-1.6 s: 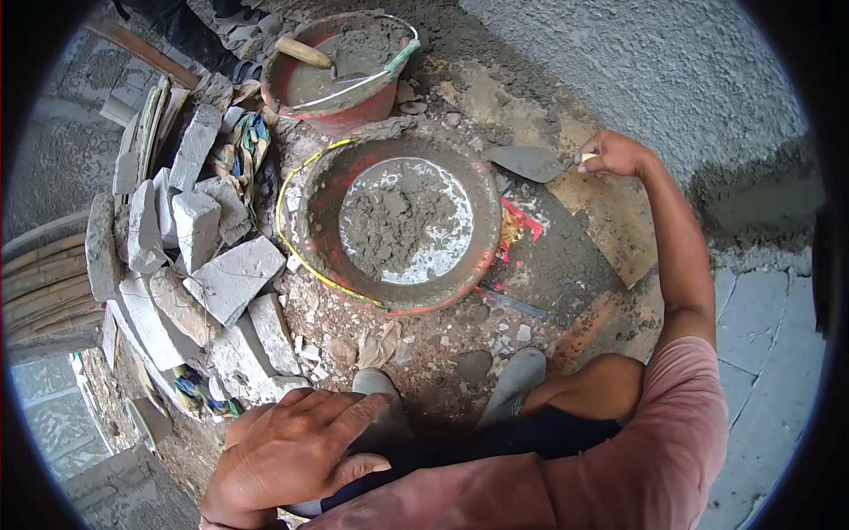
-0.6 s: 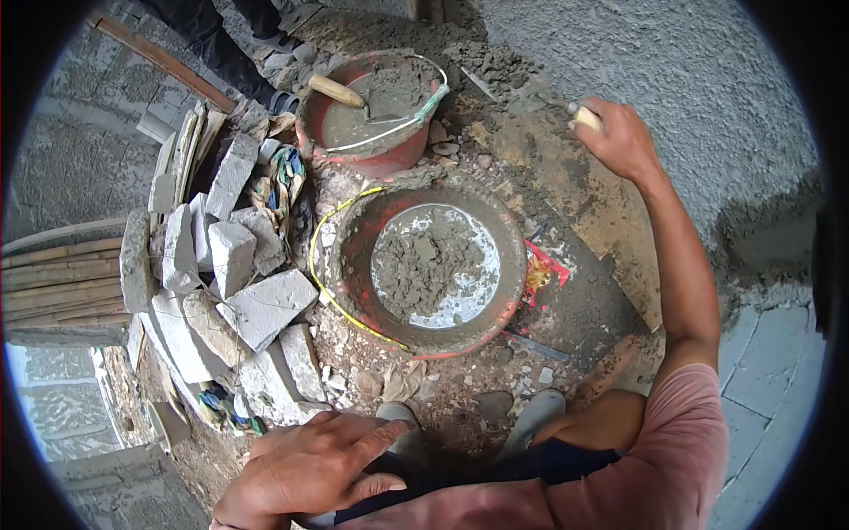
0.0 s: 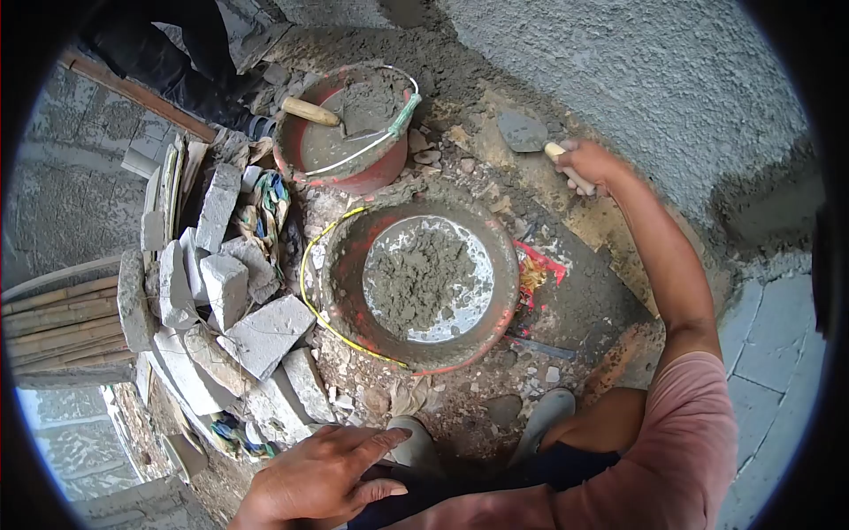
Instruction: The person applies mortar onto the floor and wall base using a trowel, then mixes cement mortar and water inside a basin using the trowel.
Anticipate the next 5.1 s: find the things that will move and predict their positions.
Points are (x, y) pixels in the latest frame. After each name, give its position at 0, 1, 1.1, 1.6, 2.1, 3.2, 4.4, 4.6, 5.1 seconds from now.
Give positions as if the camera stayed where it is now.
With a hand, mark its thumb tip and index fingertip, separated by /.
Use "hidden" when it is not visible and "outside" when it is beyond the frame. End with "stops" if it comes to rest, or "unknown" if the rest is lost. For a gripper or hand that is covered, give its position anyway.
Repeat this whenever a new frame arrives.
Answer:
pointed trowel with pale wooden handle: (545, 144) (487, 105) (467, 94) (456, 83) (529, 84) (592, 56) (603, 17) (580, 24) (551, 154)
left hand: (404, 495)/(403, 435) (433, 440)/(432, 382) (426, 439)/(422, 382) (442, 466)/(427, 407) (417, 512)/(424, 450) (436, 172)/(441, 146) unknown
right hand: (556, 159)/(555, 159) (491, 110)/(494, 119) (476, 100)/(476, 109) (454, 92)/(463, 90) (553, 115)/(545, 98) (604, 99)/(594, 77) (634, 86)/(624, 55) (617, 95)/(607, 62) (573, 170)/(578, 178)

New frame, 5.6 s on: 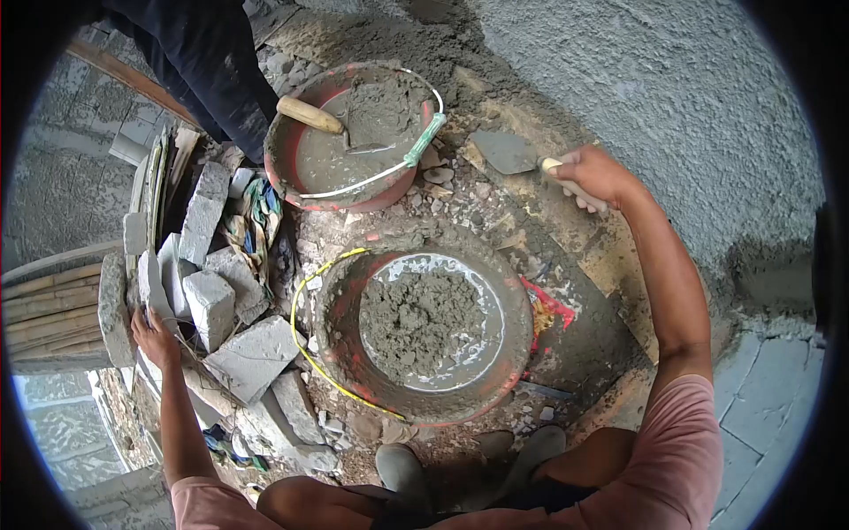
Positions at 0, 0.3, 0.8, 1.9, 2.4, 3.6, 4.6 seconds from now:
pointed trowel with pale wooden handle: (536, 162) (493, 132) (446, 65) (525, 239) (552, 196) (602, 233) (439, 382)
right hand: (553, 171)/(562, 181) (505, 142)/(520, 158) (442, 72)/(456, 71) (591, 309)/(587, 255) (572, 210)/(585, 219) (630, 285)/(634, 246) (461, 390)/(457, 374)

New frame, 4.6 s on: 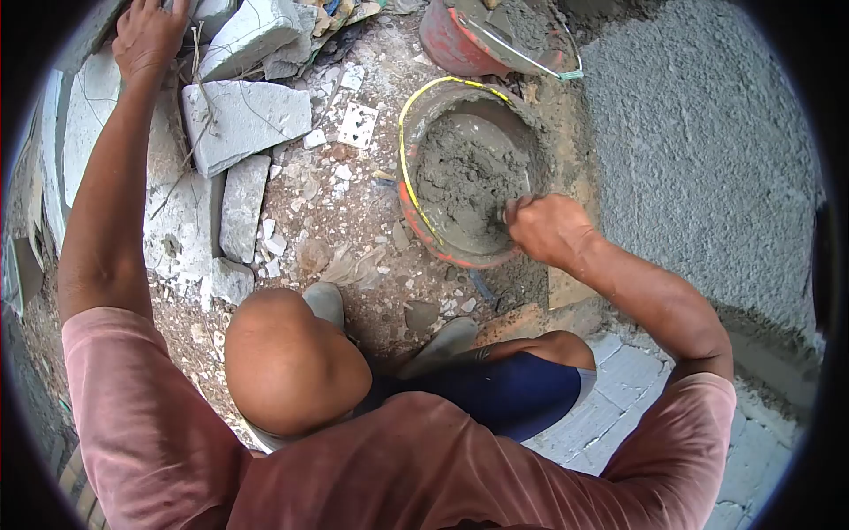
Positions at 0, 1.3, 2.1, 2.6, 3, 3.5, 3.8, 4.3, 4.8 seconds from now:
pointed trowel with pale wooden handle: (504, 216) (539, 171) (504, 235) (507, 215) (554, 233) (551, 198) (510, 194) (596, 231) (657, 288)
left hand: outside outside outside outside outside outside outside outside (359, 172)/(348, 129)
right hand: (528, 227)/(527, 215) (580, 191)/(577, 189) (520, 255)/(527, 250) (528, 221)/(514, 240) (582, 256)/(576, 260) (586, 221)/(588, 204) (533, 212)/(533, 205) (599, 276)/(611, 263) (652, 316)/(635, 305)

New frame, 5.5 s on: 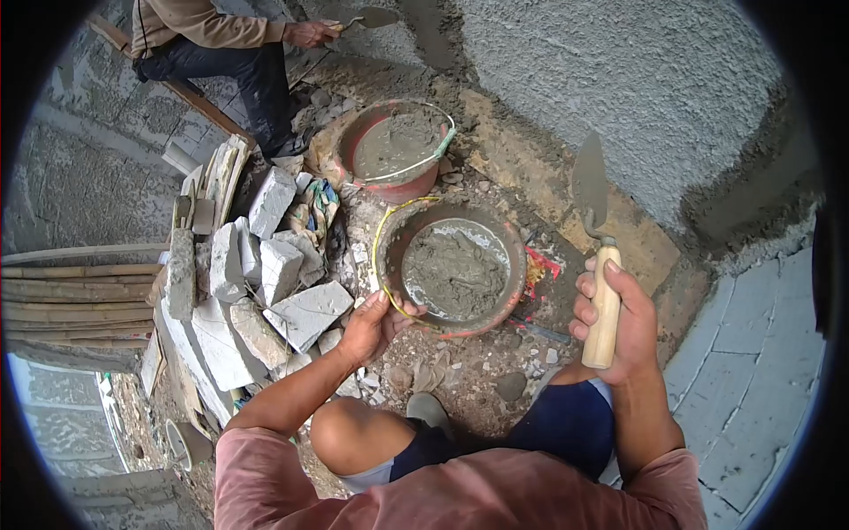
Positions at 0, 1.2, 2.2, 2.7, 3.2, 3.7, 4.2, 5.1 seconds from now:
pointed trowel with pale wooden handle: (600, 238) (457, 242) (435, 303) (377, 233) (445, 303) (439, 283) (410, 255) (492, 253)
orange mortar basin with yellow handle: (451, 268) (417, 285) stops
left hand: (386, 290)/(403, 301) (358, 475)/(360, 461) (344, 470)/(365, 456) (344, 469)/(365, 452) (342, 467)/(362, 452) (348, 474)/(366, 460) (348, 472)/(369, 454) (342, 466)/(361, 451)
right hand: (613, 261)/(593, 264) (520, 281)/(497, 244) (456, 304)/(458, 301) (394, 230)/(404, 229) (468, 304)/(467, 294) (462, 285)/(468, 284) (437, 254)/(441, 251) (528, 272)/(524, 251)

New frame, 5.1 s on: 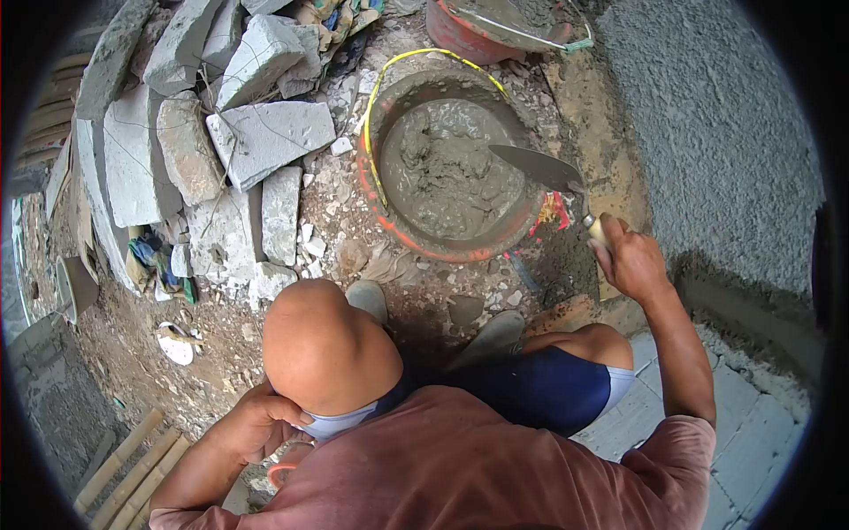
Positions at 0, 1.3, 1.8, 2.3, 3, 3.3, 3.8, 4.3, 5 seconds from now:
pointed trowel with pale wooden handle: (573, 192) (610, 191) (434, 124) (509, 76) (456, 139) (508, 187) (583, 86) (511, 111) (510, 167)
left hand: (305, 415)/(321, 382) (308, 418)/(323, 383) (314, 429)/(327, 393) (313, 428)/(329, 389) (309, 424)/(325, 395) (306, 420)/(321, 389) (320, 428)/(336, 395) (311, 432)/(327, 398) (308, 426)/(326, 393)
right hand: (601, 240)/(608, 217) (652, 245)/(651, 225) (473, 159)/(484, 151) (564, 91)/(574, 91) (501, 164)/(513, 155) (550, 199)/(556, 190) (652, 125)/(656, 116) (571, 125)/(568, 121) (556, 166)/(553, 169)

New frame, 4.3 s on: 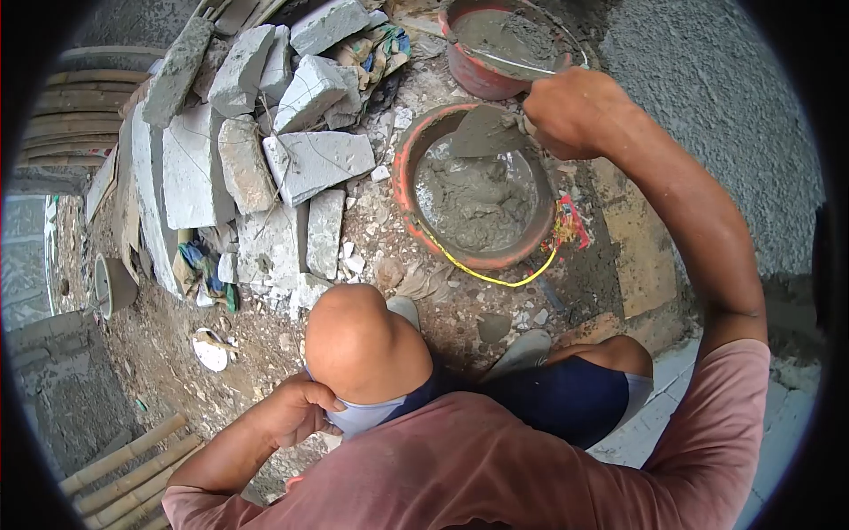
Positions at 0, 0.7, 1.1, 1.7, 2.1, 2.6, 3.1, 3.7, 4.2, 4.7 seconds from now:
pointed trowel with pale wooden handle: (511, 127) (516, 174) (512, 193) (503, 201) (481, 131) (507, 201) (557, 141) (540, 134) (284, 284) (183, 305)
left hand: (337, 405)/(357, 381) (336, 397)/(356, 375) (332, 396)/(353, 373) (336, 395)/(357, 372) (343, 401)/(363, 373) (341, 391)/(358, 372) (339, 401)/(358, 380) (345, 405)/(367, 384) (224, 228)/(266, 229) (191, 303)/(195, 306)
right hand: (558, 132)/(558, 130) (552, 168)/(552, 173) (543, 197)/(549, 201) (534, 210)/(537, 211) (522, 136)/(528, 137) (537, 213)/(539, 211) (604, 181)/(603, 152) (573, 199)/(571, 168) (287, 288)/(284, 226) (526, 50)/(506, 25)

